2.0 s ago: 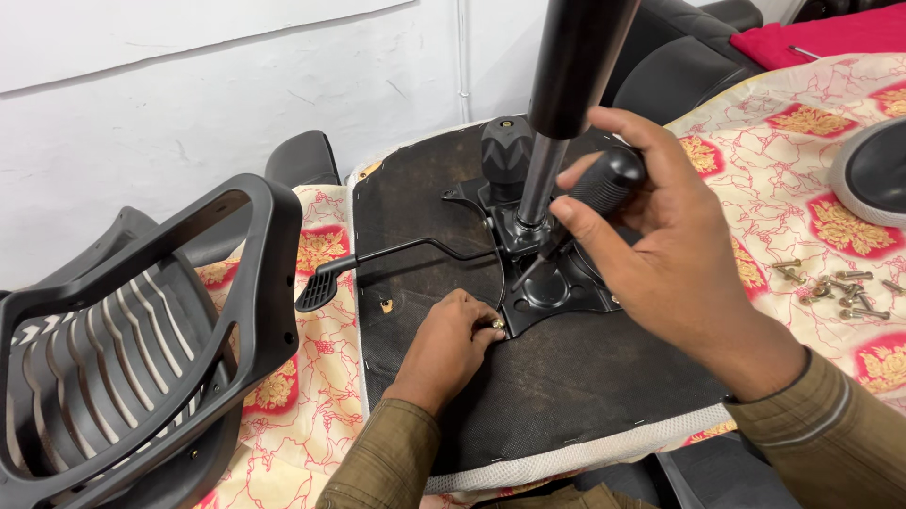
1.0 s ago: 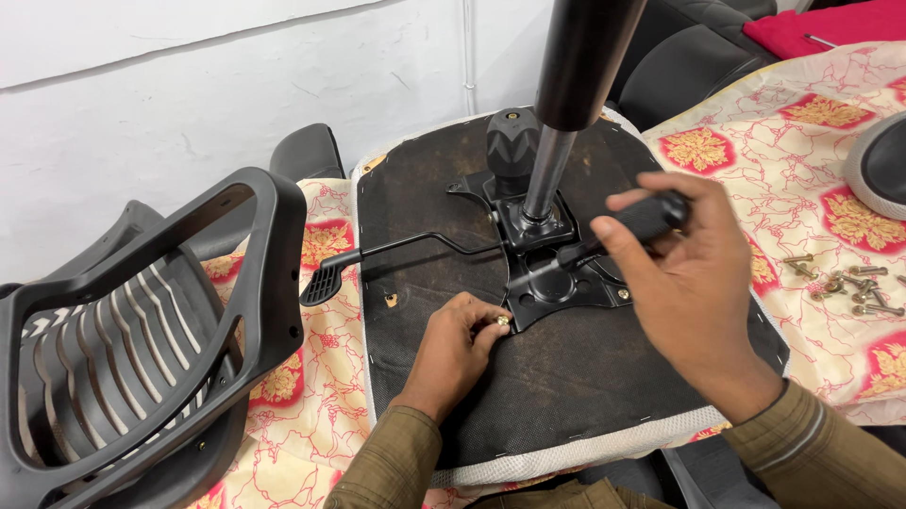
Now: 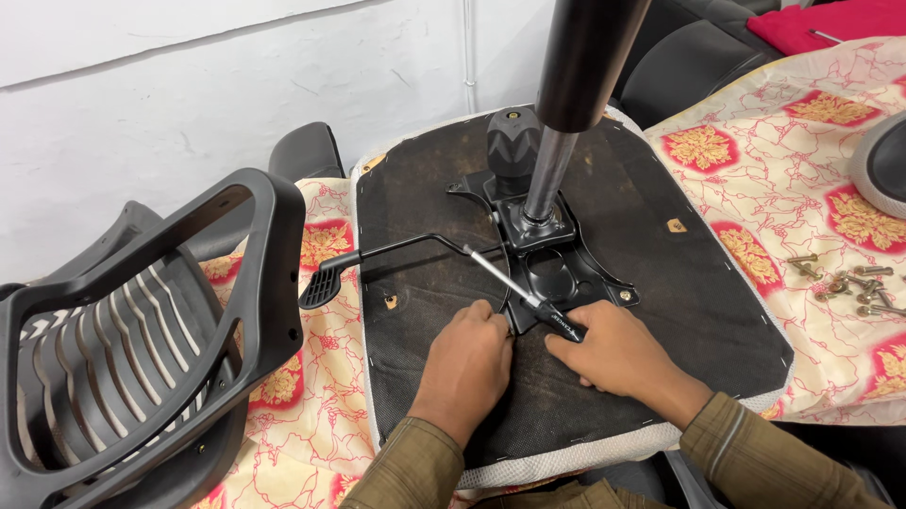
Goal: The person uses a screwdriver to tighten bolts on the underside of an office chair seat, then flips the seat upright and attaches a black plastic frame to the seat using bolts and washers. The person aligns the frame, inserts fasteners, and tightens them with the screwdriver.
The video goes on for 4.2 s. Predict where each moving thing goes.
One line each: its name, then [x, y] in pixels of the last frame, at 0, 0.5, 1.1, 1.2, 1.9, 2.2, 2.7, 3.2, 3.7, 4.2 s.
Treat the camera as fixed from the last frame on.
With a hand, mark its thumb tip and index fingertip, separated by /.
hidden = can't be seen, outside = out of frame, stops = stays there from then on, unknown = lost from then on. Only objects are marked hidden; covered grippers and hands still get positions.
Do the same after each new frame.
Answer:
black-handled screwdriver: [538, 303] [529, 290] [538, 291] [539, 291] [545, 289] [556, 292] [710, 281] [801, 228] [804, 208] [714, 220]
brass bolt with washer: [490, 310] [497, 316] [506, 315] [510, 316] [527, 321] [535, 322] [672, 293] [771, 237] [763, 213] hidden
left hand: [508, 339]/[502, 334] [503, 323]/[498, 314] [515, 325]/[512, 301] [512, 322]/[508, 307] [525, 325]/[530, 319] [533, 320]/[538, 321] [668, 294]/[675, 291] [765, 242]/[767, 229] [734, 239]/[738, 224] [586, 293]/[576, 271]
right hand: [546, 342]/[561, 351] [520, 320]/[527, 343] [525, 317]/[524, 332] [525, 319]/[522, 332] [530, 317]/[524, 327] [543, 322]/[534, 330] [678, 307]/[672, 311] [772, 247]/[770, 254] [778, 224]/[783, 225] [739, 196]/[744, 178]

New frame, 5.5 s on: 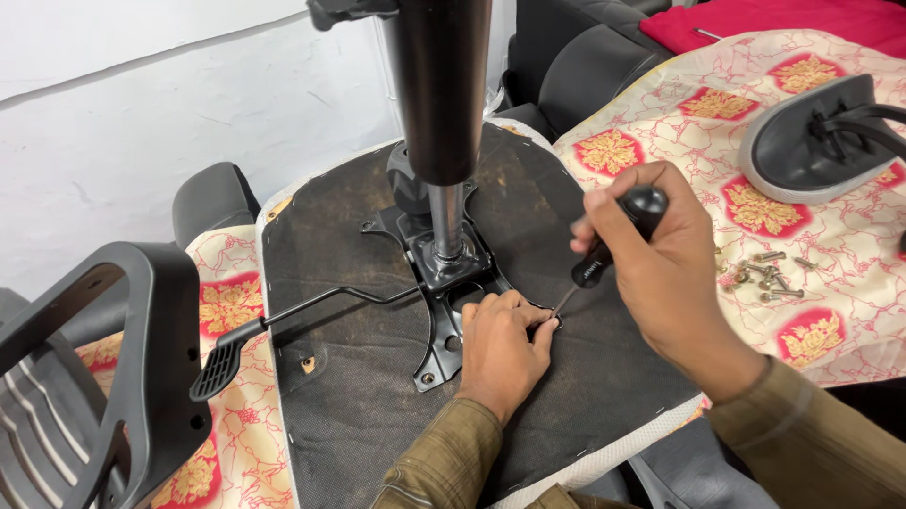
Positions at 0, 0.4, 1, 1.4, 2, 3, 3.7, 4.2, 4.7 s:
black-handled screwdriver: [596, 259] [571, 251] [564, 261] [569, 249] [585, 254] stops
left hand: [554, 322]/[550, 316] [557, 309]/[557, 284] [561, 309]/[570, 296] [557, 306]/[567, 299] [571, 299]/[571, 285] [574, 296]/[580, 282] [565, 292]/[578, 279] [568, 293]/[565, 285] [577, 295]/[572, 283]
right hand: [594, 191]/[606, 194] [535, 198]/[567, 224] [562, 252]/[529, 202] [565, 217]/[573, 167] [574, 222]/[584, 154] [584, 240]/[576, 159] [577, 233]/[562, 158] [582, 218]/[572, 150] [579, 231]/[575, 143]

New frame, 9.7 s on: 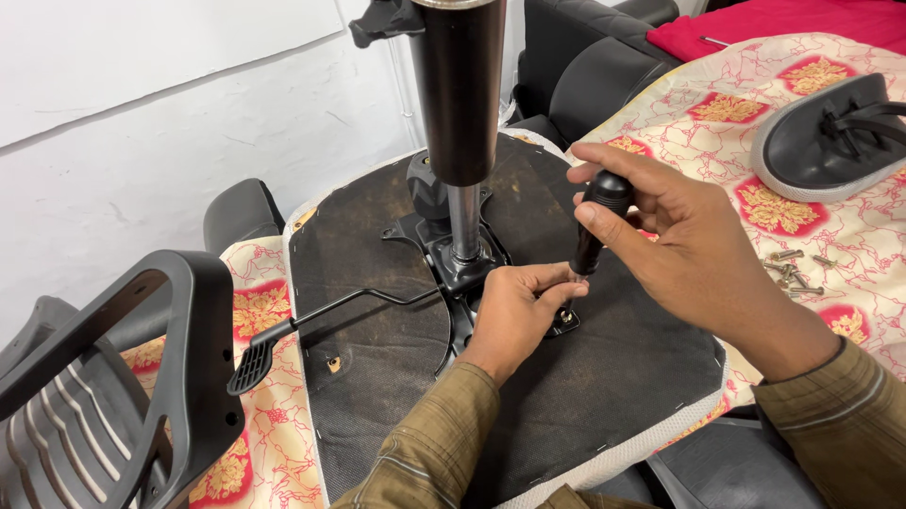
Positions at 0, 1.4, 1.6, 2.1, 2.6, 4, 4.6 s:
left hand: [578, 289]/[582, 277] [579, 289]/[591, 274] [580, 290]/[571, 296] [582, 293]/[578, 285] [581, 288]/[579, 279] [585, 289]/[591, 281] [588, 291]/[597, 281]

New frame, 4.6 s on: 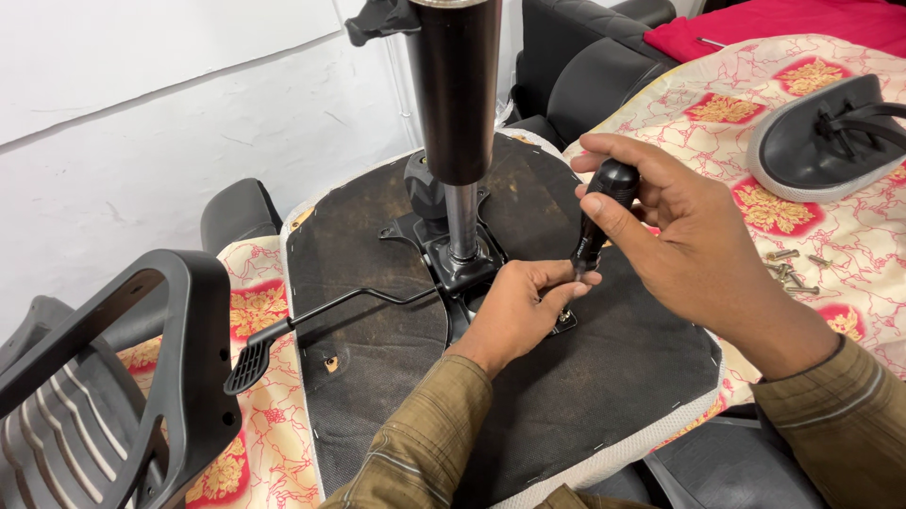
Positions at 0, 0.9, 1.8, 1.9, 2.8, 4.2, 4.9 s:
left hand: [586, 289]/[595, 279] [584, 282]/[568, 287] [581, 286]/[585, 275] [580, 291]/[575, 288] [582, 281]/[594, 268] [583, 281]/[580, 280] [585, 285]/[572, 291]

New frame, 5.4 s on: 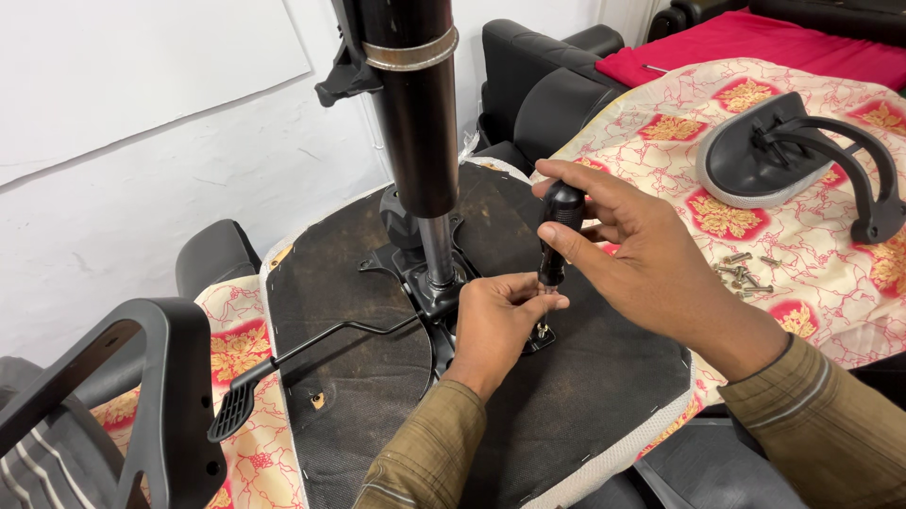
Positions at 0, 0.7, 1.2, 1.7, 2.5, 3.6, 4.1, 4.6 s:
black-handled screwdriver: [553, 256] [551, 256] [557, 257] [555, 254] [563, 259] [589, 264] [591, 287] [649, 277]
brass bolt with washer: [541, 329] [539, 330] [542, 333] [543, 333] [542, 330] [538, 305] [560, 301] [604, 287]
left hand: [560, 301]/[555, 288] [554, 296]/[550, 298] [554, 300]/[559, 287] [551, 302]/[557, 285] [543, 334]/[544, 324] [540, 315]/[539, 294] [562, 307]/[561, 303] [611, 292]/[613, 285]
right hand: [549, 238]/[538, 168] [548, 235]/[535, 170] [552, 236]/[538, 170] [553, 232]/[538, 168] [558, 246]/[567, 173] [551, 280]/[564, 258] [558, 307]/[576, 305] [613, 289]/[629, 298]

